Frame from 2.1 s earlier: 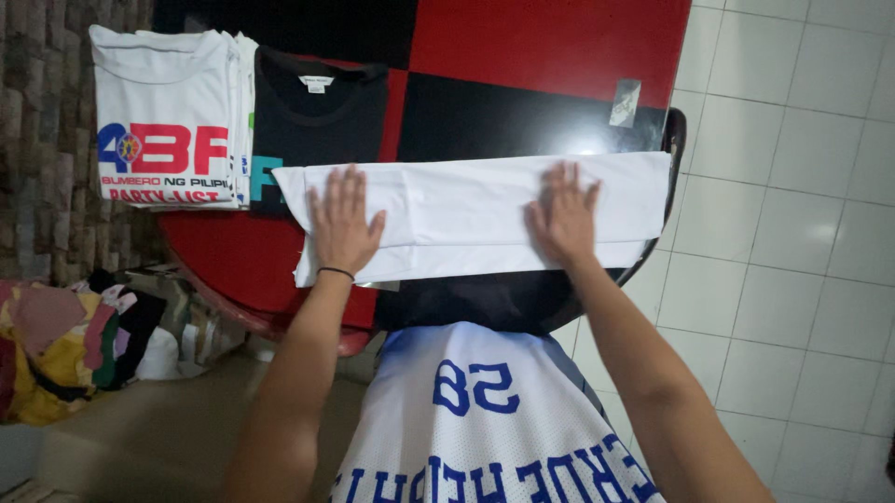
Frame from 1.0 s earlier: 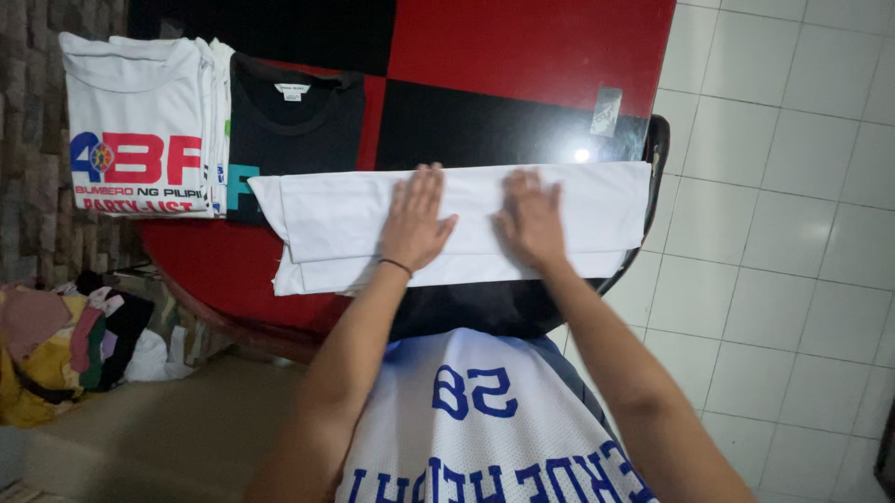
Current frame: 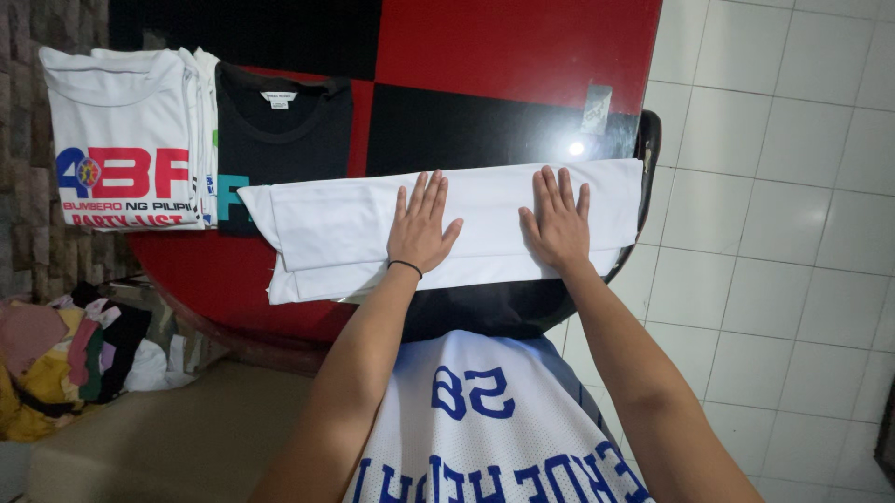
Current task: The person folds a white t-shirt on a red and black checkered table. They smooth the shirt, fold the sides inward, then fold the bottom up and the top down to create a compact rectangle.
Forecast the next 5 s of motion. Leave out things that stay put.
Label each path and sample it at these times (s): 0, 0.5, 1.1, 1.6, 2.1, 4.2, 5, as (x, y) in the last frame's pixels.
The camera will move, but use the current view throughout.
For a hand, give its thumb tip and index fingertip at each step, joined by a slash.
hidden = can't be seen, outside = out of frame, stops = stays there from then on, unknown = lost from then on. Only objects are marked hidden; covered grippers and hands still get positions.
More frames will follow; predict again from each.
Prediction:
right hand: (524, 210)/(541, 173) (523, 211)/(541, 173) (524, 210)/(540, 173) (524, 210)/(541, 173) (523, 210)/(540, 173) (572, 198)/(603, 163) (490, 219)/(501, 180)

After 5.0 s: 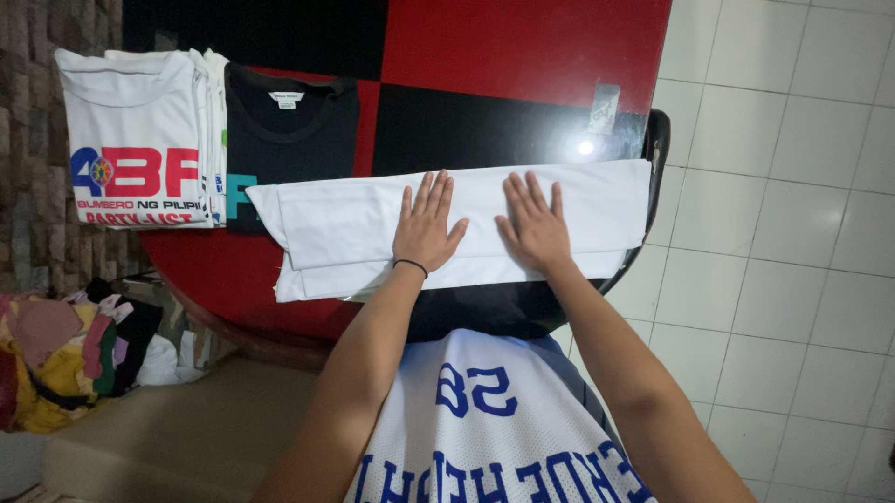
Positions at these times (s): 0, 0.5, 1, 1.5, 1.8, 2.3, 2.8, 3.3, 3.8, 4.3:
right hand: (496, 218)/(507, 180) (563, 202)/(586, 167) (562, 188)/(594, 158) (529, 202)/(555, 169) (547, 203)/(579, 171) (547, 203)/(579, 172) (547, 203)/(579, 173) (547, 203)/(579, 173) (548, 203)/(579, 172) (575, 200)/(605, 167)

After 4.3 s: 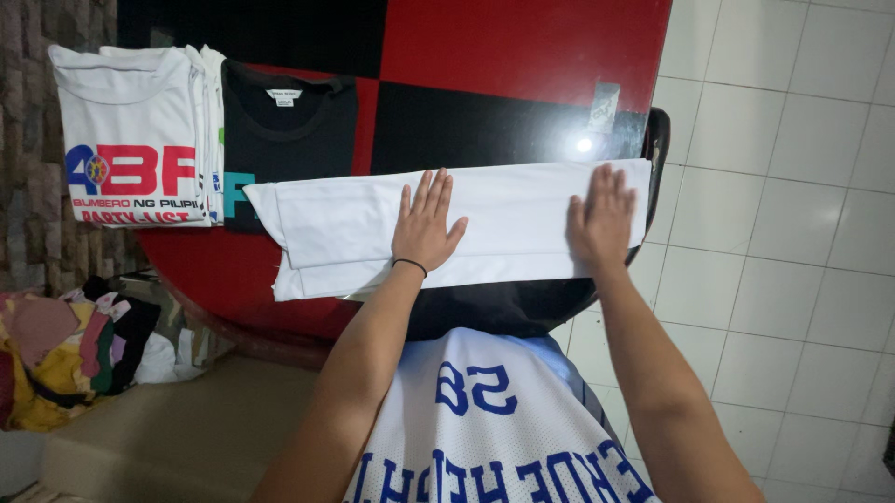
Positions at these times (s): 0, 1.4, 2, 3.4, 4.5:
plain white t-shirt: (456, 228) (457, 228) (460, 227) (447, 224) (389, 230)
left hand: (466, 221)/(449, 178) (466, 222)/(450, 176) (467, 221)/(450, 177) (405, 246)/(399, 226) (417, 215)/(402, 187)
right hand: (576, 198)/(606, 165) (633, 164)/(651, 179) (541, 191)/(555, 158) (622, 191)/(629, 188) (475, 245)/(477, 229)

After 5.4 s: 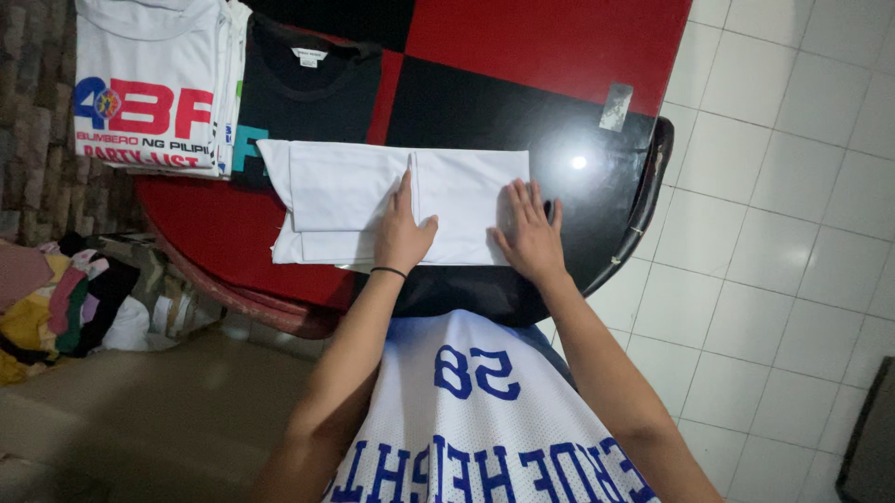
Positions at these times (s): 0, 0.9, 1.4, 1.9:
left hand: (434, 221)/(404, 168) (489, 250)/(475, 169) (486, 215)/(477, 164) (480, 211)/(471, 166)
right hand: (493, 232)/(512, 185) (472, 214)/(484, 175) (492, 196)/(509, 159) (492, 188)/(518, 152)

